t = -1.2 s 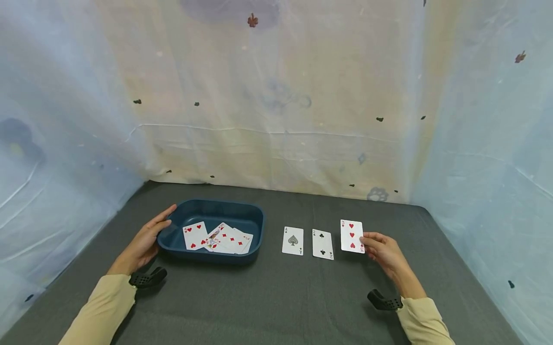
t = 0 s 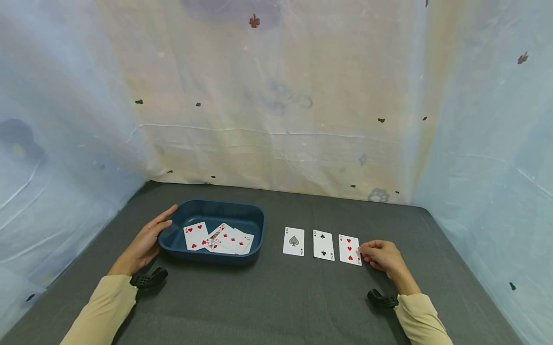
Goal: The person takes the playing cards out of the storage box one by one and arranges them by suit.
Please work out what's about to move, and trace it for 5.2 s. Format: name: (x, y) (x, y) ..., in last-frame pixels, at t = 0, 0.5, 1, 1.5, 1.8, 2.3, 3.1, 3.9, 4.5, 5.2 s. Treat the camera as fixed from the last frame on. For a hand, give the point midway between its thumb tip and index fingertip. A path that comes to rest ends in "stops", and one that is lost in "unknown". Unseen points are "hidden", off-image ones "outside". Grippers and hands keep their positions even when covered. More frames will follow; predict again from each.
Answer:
right hand: (358, 251) (357, 242) (347, 233) (343, 222) (331, 218) (306, 215) (263, 214) (235, 219) (223, 220) (216, 227)

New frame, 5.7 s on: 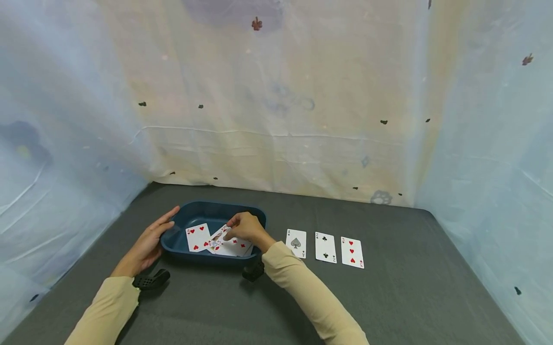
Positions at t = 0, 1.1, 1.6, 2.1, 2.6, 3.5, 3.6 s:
three of diamonds card: (233, 243) (229, 243) (229, 242) (224, 239) (219, 235) (234, 220) (240, 220)
right hand: (221, 234) (225, 239) (225, 239) (224, 234) (219, 226) (239, 213) (245, 213)

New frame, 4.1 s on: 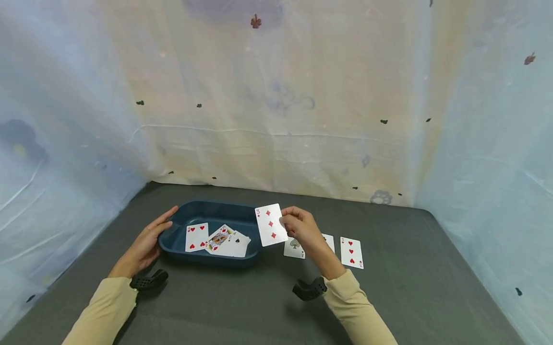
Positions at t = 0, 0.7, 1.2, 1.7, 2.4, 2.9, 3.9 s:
three of diamonds card: (271, 224) (307, 229) (342, 229) (370, 233) (381, 248) (384, 254) (382, 259)
right hand: (276, 219) (313, 224) (348, 227) (375, 232) (386, 248) (391, 254) (389, 259)

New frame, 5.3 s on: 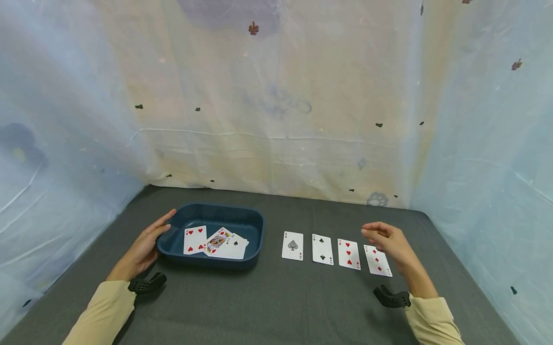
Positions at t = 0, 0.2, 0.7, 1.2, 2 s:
right hand: (360, 232) (350, 227) (322, 219) (285, 217) (227, 221)

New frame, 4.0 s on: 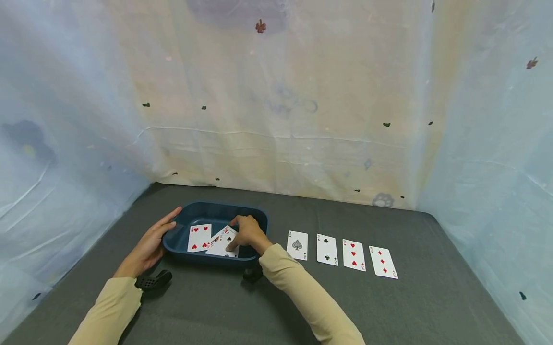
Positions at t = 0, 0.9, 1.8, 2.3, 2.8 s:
two of spades card: (225, 244) (225, 242) (221, 237) (222, 227) (226, 221)
right hand: (224, 239) (224, 239) (222, 228) (226, 216) (232, 211)

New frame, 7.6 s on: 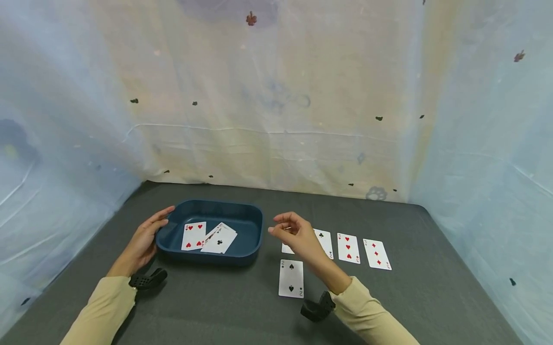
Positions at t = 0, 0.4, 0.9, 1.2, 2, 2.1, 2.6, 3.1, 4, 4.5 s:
right hand: (268, 227) (246, 218) (230, 214) (220, 218) (209, 224) (209, 226) (213, 235) (217, 239) (217, 236) (214, 230)

